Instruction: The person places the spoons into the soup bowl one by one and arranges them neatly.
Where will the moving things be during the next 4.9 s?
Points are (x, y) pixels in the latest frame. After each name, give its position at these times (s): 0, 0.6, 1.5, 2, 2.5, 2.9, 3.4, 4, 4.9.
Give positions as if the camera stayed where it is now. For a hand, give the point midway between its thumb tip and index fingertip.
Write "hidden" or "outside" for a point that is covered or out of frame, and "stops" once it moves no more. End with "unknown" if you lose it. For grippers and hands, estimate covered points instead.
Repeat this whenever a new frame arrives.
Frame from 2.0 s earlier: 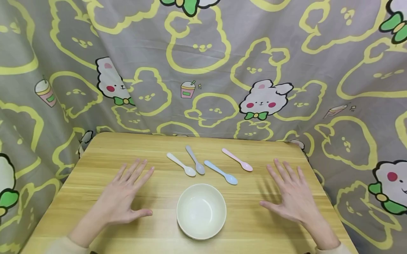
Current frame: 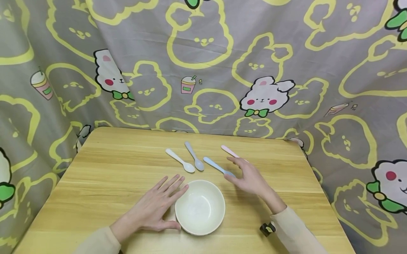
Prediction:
light blue plastic spoon: (219, 169) (219, 169) (219, 169) (219, 169) (220, 170) (220, 170) (221, 171) (225, 172) (234, 172)
right hand: (227, 167) (222, 163) (216, 159) (213, 161) (211, 163) (211, 163) (212, 164) (218, 164) (231, 161)

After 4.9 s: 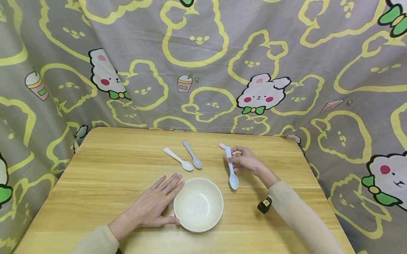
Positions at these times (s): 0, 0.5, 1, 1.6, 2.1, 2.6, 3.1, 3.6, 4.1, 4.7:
light blue plastic spoon: (231, 169) (236, 170) (235, 173) (226, 175) (215, 177) (205, 183) (198, 190) (193, 194) (192, 195) (192, 197)
right hand: (229, 158) (236, 158) (236, 160) (225, 162) (214, 165) (202, 172) (193, 178) (188, 183) stops

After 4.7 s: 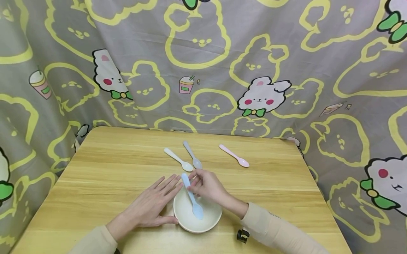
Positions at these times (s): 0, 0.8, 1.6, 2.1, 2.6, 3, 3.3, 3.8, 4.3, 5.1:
right hand: (188, 186) (194, 180) (211, 165) (219, 157) (224, 153) (228, 151) stops

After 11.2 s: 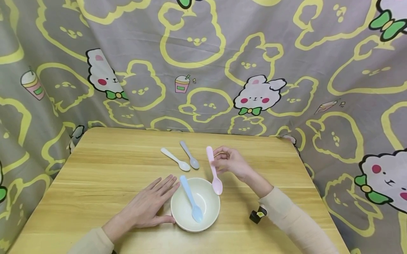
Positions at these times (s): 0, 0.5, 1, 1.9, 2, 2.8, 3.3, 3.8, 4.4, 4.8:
pink plastic spoon: (214, 171) (207, 177) (202, 182) (200, 187) (199, 188) (196, 190) (195, 191) (194, 192) stops
right hand: (212, 162) (204, 168) (200, 173) (196, 180) (195, 180) (192, 182) (193, 181) (192, 181) stops

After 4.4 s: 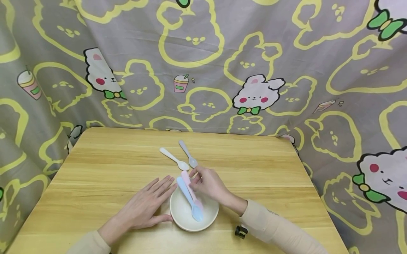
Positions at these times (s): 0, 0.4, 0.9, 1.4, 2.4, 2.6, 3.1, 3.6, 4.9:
right hand: (190, 183) (189, 183) (190, 181) (193, 170) (193, 150) (192, 148) (192, 145) (190, 146) (185, 152)

